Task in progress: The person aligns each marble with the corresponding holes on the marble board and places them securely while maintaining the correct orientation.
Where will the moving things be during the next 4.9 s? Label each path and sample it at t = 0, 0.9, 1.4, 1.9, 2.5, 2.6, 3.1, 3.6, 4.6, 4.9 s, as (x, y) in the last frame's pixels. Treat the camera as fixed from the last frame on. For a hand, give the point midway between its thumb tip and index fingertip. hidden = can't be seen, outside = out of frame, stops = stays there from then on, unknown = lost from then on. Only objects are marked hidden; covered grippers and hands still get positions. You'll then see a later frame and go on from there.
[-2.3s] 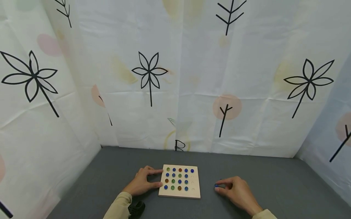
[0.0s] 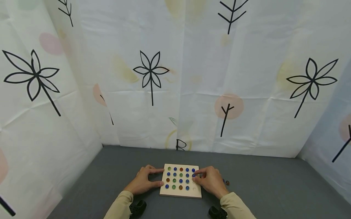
amber glass marble: (228, 182) (228, 182) (228, 182) (228, 182) (227, 183) (227, 183) (226, 183) (225, 182) (201, 183) (198, 183)
right hand: (192, 178) (204, 184) (217, 184) (225, 184) (226, 187) (225, 187) (224, 187) (222, 184) (198, 186) (196, 187)

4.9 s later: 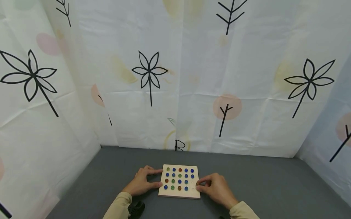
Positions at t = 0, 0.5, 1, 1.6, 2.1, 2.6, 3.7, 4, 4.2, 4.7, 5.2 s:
blue glass marble: (221, 181) (221, 181) (221, 181) hidden hidden hidden (224, 182) (224, 183) (224, 183) (219, 183) (209, 185)
right hand: (195, 188) (192, 186) (190, 185) (192, 186) (199, 185) (210, 183) (222, 186) (223, 186) (222, 187) (217, 186) (207, 190)

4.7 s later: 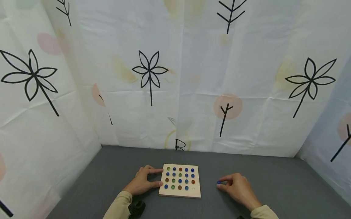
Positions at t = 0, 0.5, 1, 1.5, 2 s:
blue glass marble: (219, 182) (209, 185) (200, 187) (197, 188) (194, 188)
right hand: (217, 186) (207, 189) (198, 191) (194, 192) (191, 191)

